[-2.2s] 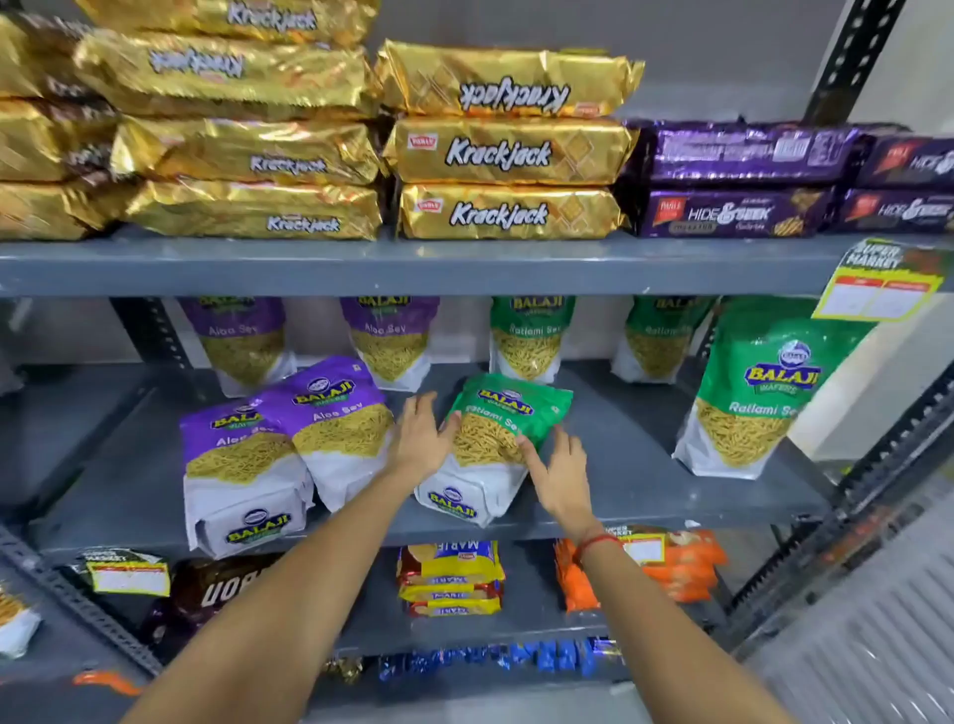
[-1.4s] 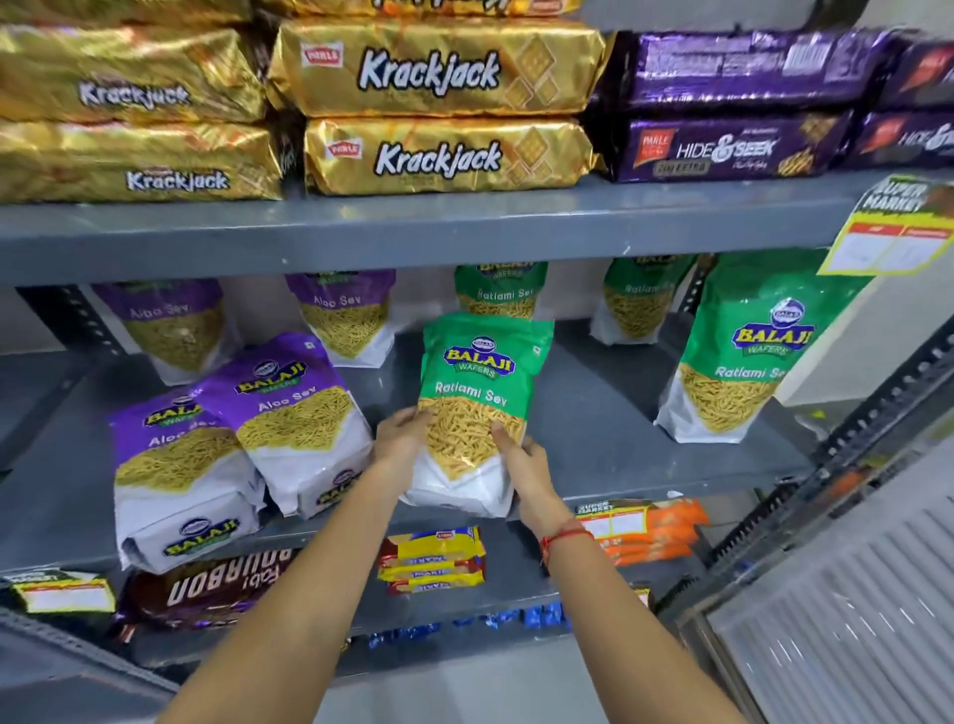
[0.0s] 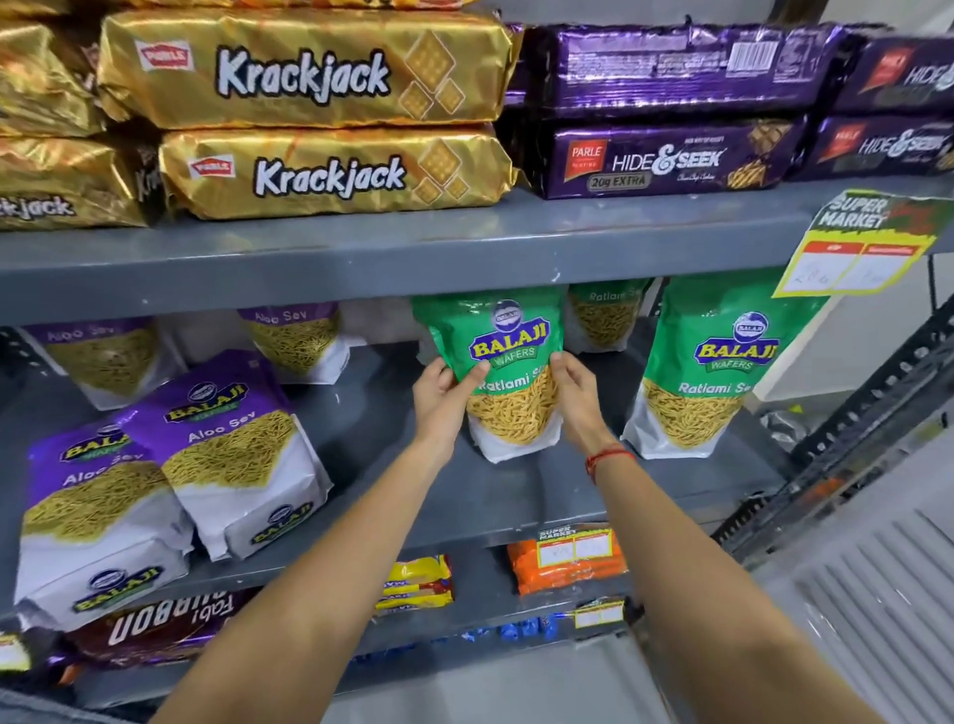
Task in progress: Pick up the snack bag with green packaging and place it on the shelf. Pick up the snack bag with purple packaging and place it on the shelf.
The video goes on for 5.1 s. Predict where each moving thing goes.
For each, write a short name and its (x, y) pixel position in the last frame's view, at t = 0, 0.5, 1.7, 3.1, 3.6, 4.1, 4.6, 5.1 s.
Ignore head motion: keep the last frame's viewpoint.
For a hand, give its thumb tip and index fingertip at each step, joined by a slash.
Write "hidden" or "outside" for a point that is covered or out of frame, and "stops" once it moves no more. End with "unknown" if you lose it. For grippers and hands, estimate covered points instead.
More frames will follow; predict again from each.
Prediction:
green Balaji Ratlami Sev bag: (507, 370) (523, 371) (538, 359) stops
purple Balaji Aloo Sev bag: (234, 452) (234, 452) (224, 454) (276, 391) (317, 399) (308, 403) stops
purple Balaji Aloo Sev bag: (97, 518) (97, 518) (97, 518) (97, 518) (97, 518) (97, 518) (90, 512) (47, 491)
left hand: (487, 370)/(477, 356) (486, 332)/(478, 320) (212, 507)/(198, 500) (281, 507)/(240, 457) (318, 507)/(274, 459) (288, 499)/(258, 438) (31, 513)/(20, 545) (36, 539)/(56, 560)
right hand: (551, 360)/(534, 363) (581, 339)/(558, 340) (274, 460)/(303, 448) (302, 483)/(342, 425) (334, 495)/(375, 448) (329, 487)/(369, 461) (106, 502)/(175, 507) (85, 513)/(123, 503)

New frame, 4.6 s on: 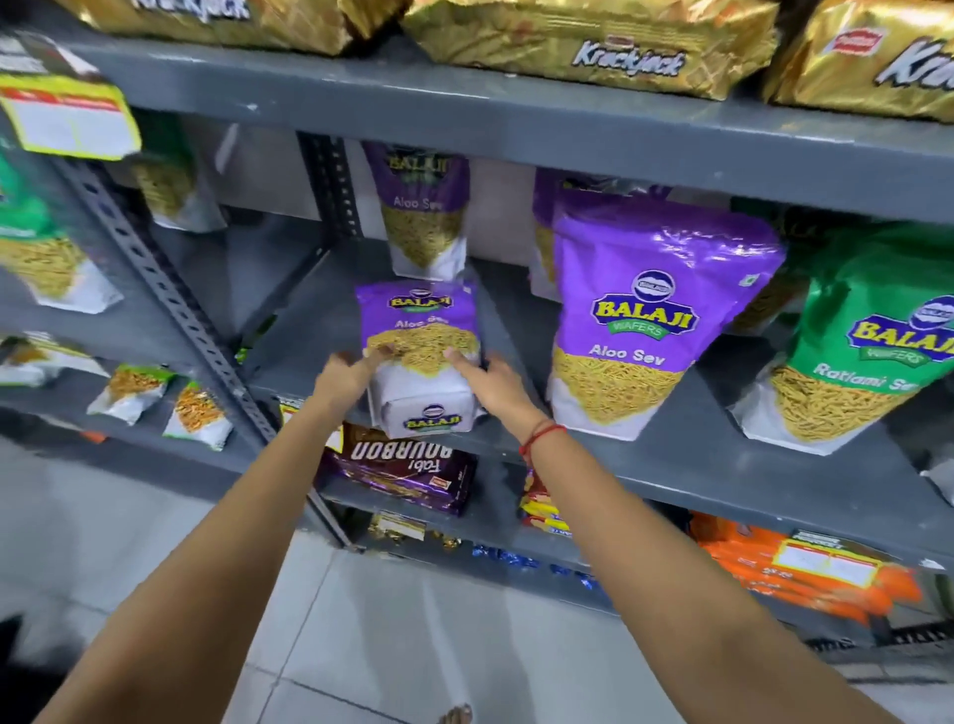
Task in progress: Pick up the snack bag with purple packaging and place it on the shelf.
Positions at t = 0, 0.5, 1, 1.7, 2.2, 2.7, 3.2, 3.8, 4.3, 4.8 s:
purple Balaji Aloo Sev bag: (638, 321) (638, 321) (638, 321) (638, 321) (638, 321) (638, 321) (638, 321) (638, 321) (617, 317) (577, 313)
purple Balaji Aloo Sev bag: (422, 354) (415, 327) (403, 287) (386, 274) (388, 272) (368, 261) (367, 260) (346, 282) stops
left hand: (398, 339)/(368, 361) (403, 360)/(398, 382) (395, 375)/(391, 358) (367, 359)/(362, 326) (360, 364)/(350, 334) (339, 353)/(330, 318) (340, 358)/(336, 331) (474, 392)/(470, 366) (559, 411)/(553, 370) (530, 403)/(526, 364)
right hand: (442, 350)/(467, 373) (434, 353)/(446, 356) (432, 372)/(448, 343) (396, 356)/(432, 330) (392, 373)/(425, 344) (377, 365)/(405, 344) (384, 365)/(409, 341) (578, 405)/(603, 416) (584, 411)/(621, 385) (554, 405)/(593, 377)

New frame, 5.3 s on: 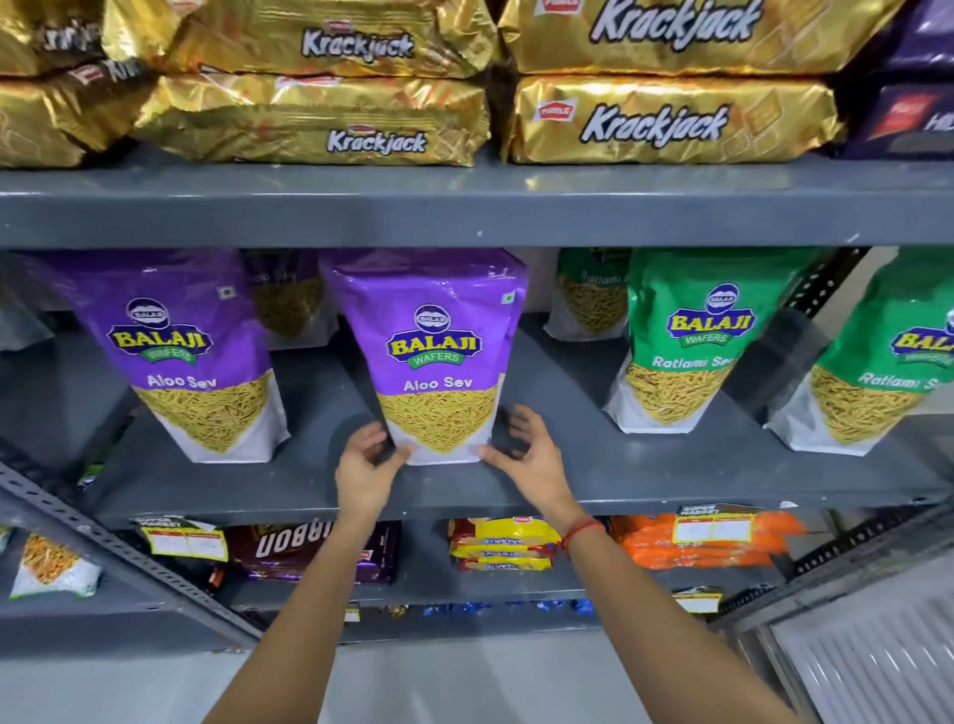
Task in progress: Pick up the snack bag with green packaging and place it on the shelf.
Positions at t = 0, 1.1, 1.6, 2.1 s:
green Balaji Ratlami Sev bag: (696, 342) (677, 357) (677, 359) (695, 358)
purple Balaji Aloo Sev bag: (434, 358) (414, 360) stops
left hand: (412, 446)/(391, 429) (619, 440)/(602, 411) (606, 427)/(595, 398) (633, 286)/(639, 273)
right hand: (476, 450)/(507, 411) (658, 440)/(683, 406) (660, 442)/(687, 395) (660, 432)/(669, 394)

